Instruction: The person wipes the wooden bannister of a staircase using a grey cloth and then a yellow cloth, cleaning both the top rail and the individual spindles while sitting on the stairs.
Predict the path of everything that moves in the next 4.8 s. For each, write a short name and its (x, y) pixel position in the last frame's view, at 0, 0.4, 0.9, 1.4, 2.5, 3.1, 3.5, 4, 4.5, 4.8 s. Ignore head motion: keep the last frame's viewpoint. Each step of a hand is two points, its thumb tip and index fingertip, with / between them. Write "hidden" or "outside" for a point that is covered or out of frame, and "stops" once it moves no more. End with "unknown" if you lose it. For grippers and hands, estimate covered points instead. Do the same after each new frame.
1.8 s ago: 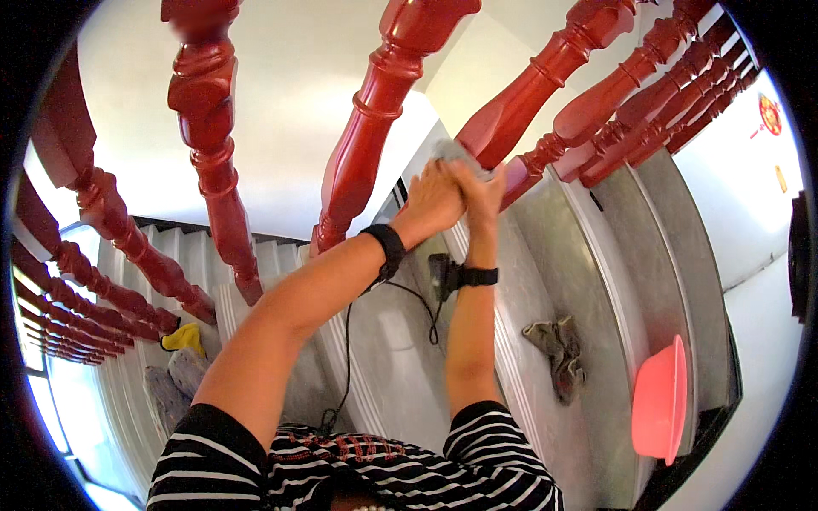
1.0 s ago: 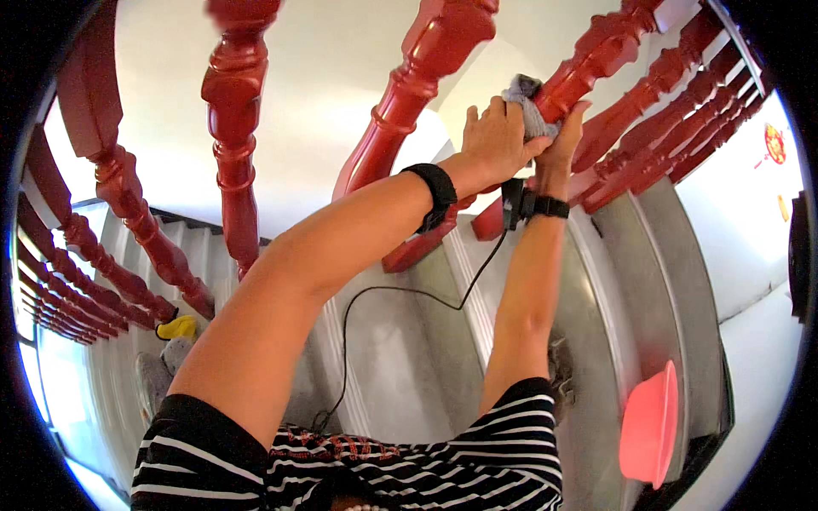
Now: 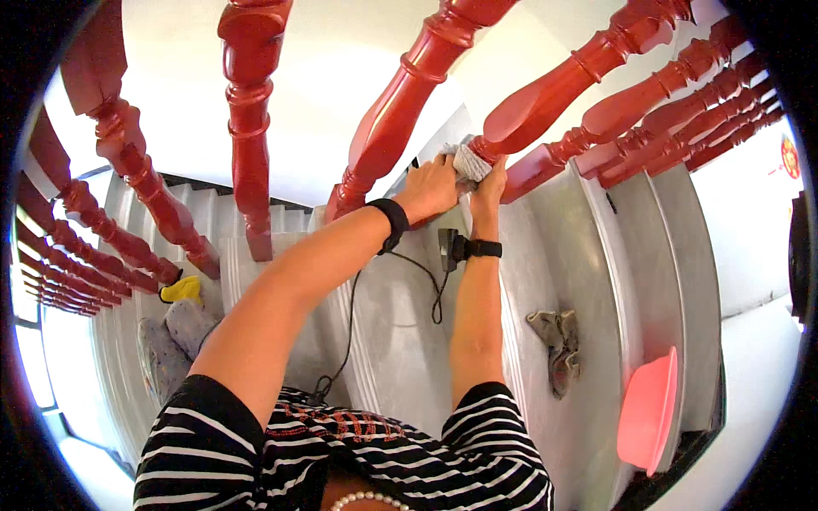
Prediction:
light grey cloth: (470, 162) (488, 149) (482, 146) (470, 175) (459, 171) (463, 166) (455, 169) (457, 176) (456, 166) (440, 183)
left hand: (468, 186)/(450, 158) (484, 160)/(477, 146) (480, 163)/(479, 154) (469, 200)/(453, 158) (446, 194)/(443, 172) (442, 199)/(447, 173) (441, 194)/(440, 171) (445, 201)/(441, 168) (447, 201)/(452, 173) (425, 210)/(423, 193)
right hand: (503, 153)/(485, 141) (518, 158)/(519, 141) (511, 156)/(508, 146) (490, 187)/(505, 176) (484, 172)/(499, 170) (461, 171)/(472, 156) (479, 183)/(484, 168) (487, 177)/(496, 160) (458, 165)/(465, 154) (459, 203)/(464, 188)

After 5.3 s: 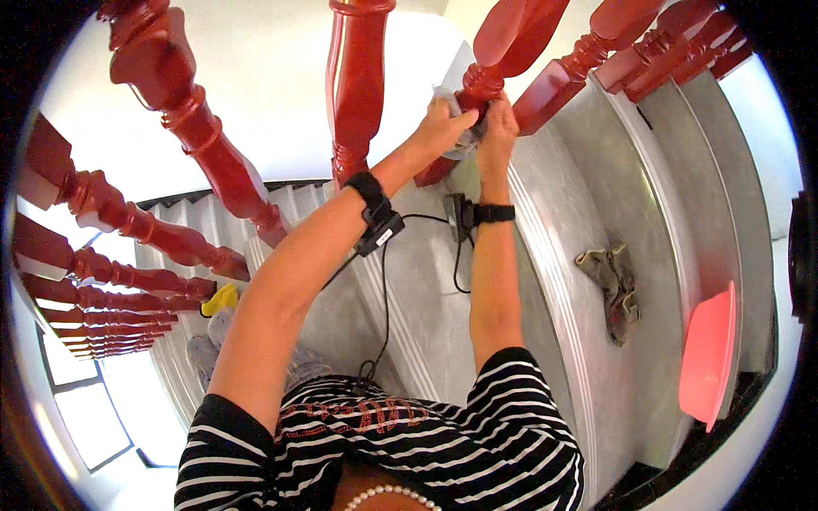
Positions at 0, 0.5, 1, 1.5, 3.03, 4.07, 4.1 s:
light grey cloth: (460, 125) (425, 133) (405, 167) (399, 197) hidden (522, 162) (522, 162)
yellow cloth with grey back: (221, 300) (221, 300) (221, 300) (221, 300) (201, 319) (227, 291) (219, 292)
left hand: (468, 126)/(455, 118) (456, 141)/(433, 107) (418, 183)/(396, 159) (397, 215)/(395, 204) (198, 349)/(192, 340) (174, 347)/(160, 332) (169, 343)/(152, 325)
right hand: (496, 102)/(493, 86) (469, 129)/(459, 115) (428, 171)/(453, 151) (407, 206)/(408, 193) (205, 327)/(193, 331) (199, 294)/(194, 292) (190, 294)/(182, 292)

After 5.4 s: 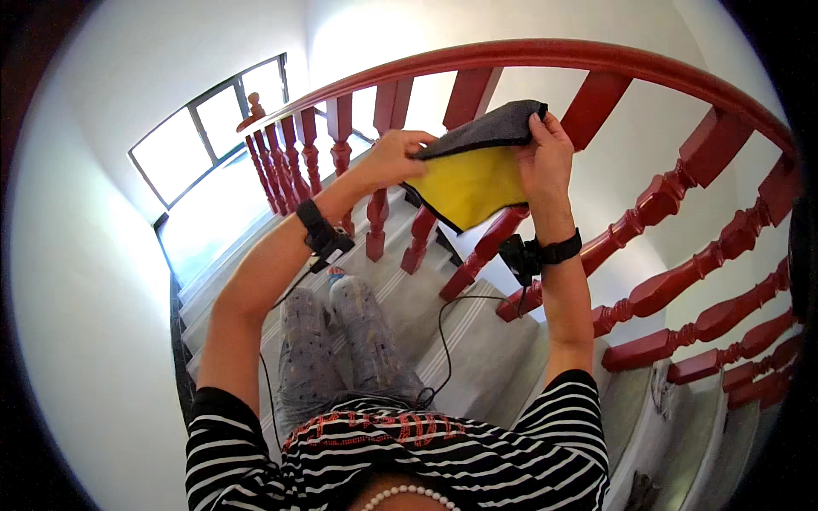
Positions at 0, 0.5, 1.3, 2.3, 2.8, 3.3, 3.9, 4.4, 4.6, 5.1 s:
yellow cloth with grey back: (473, 169) (467, 105) (469, 116) (454, 167) (458, 166) (439, 185) (454, 188) (433, 198) (422, 212) (441, 177)
left hand: (435, 163)/(444, 145) (437, 65)/(416, 53) (472, 84)/(471, 80) (445, 163)/(443, 154) (465, 183)/(437, 166) (437, 204)/(429, 195) (435, 172)/(434, 159) (409, 176)/(407, 172) (391, 167)/(396, 164) (399, 142)/(396, 137)
right hand: (537, 115)/(530, 105) (510, 84)/(526, 76) (487, 74)/(510, 66) (440, 147)/(457, 135) (456, 154)/(462, 139) (422, 182)/(437, 172) (452, 180)/(469, 162) (489, 196)/(483, 183) (489, 210)/(491, 217) (491, 167)/(492, 161)

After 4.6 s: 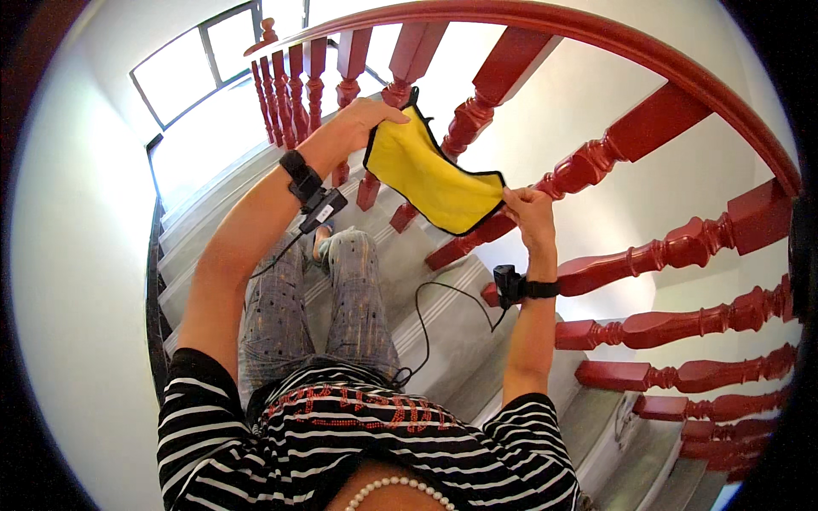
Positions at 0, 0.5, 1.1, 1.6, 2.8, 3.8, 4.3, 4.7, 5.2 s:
yellow cloth with grey back: (432, 176) (462, 142) (474, 129) (474, 123) (468, 133) (449, 191) (433, 212) (431, 212) (414, 226)
left hand: (408, 120)/(415, 118) (423, 94)/(420, 87) (490, 142)/(478, 97) (488, 141)/(468, 112) (468, 158)/(467, 134) (445, 201)/(436, 183) (431, 222)/(428, 208) (424, 227)/(423, 209) (409, 245)/(404, 235)
right hand: (507, 192)/(507, 200) (522, 147)/(524, 141) (492, 107)/(517, 93) (459, 108)/(495, 109) (449, 127)/(483, 119) (432, 194)/(465, 183) (421, 216)/(430, 211) (420, 221)/(430, 215) (414, 235)/(429, 227)

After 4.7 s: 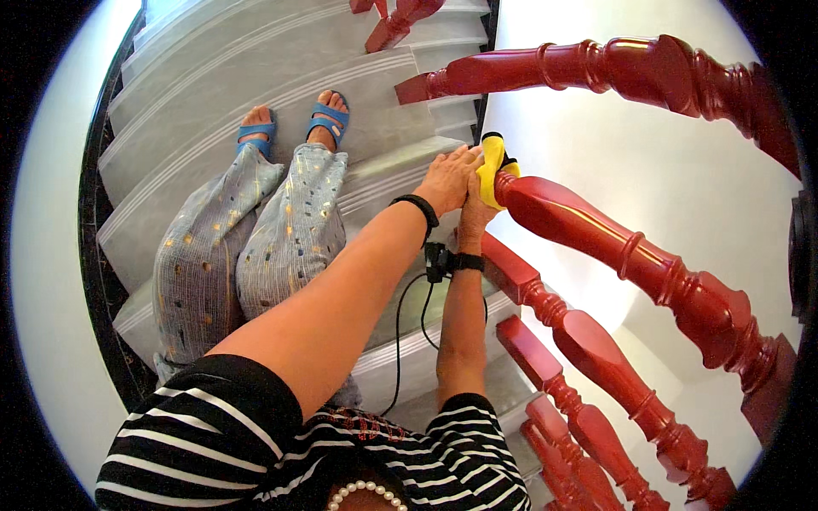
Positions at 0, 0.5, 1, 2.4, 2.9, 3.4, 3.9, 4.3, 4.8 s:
yellow cloth with grey back: (493, 169) (457, 168) (452, 166) (499, 268) hidden hidden hidden hidden (728, 435)
left hand: (471, 183)/(484, 155) (435, 194)/(435, 172) (465, 157)/(461, 152) (543, 233)/(525, 233) unknown
right hand: (470, 173)/(488, 168) (449, 182)/(476, 179) (483, 189)/(488, 182) (516, 286)/(521, 266) unknown

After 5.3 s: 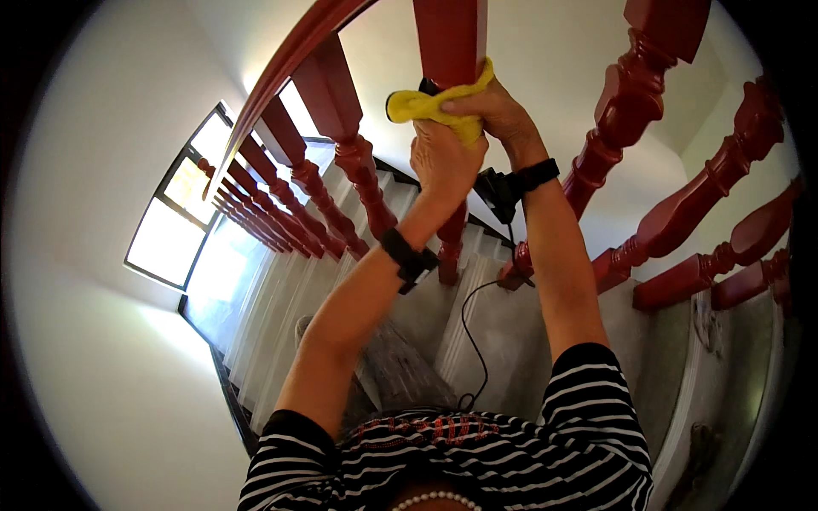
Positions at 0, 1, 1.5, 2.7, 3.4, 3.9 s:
yellow cloth with grey back: (442, 107) (455, 135) (454, 166) (438, 232) (449, 199) (454, 222)
left hand: (478, 131)/(432, 110) (476, 176)/(467, 152) (466, 203)/(449, 183) (429, 247)/(421, 232) (468, 218)/(443, 190) (464, 239)/(443, 215)
right hand: (440, 106)/(432, 71) (442, 155)/(446, 122) (434, 171)/(465, 155) (444, 234)/(462, 216) (464, 187)/(461, 177) (470, 215)/(464, 208)

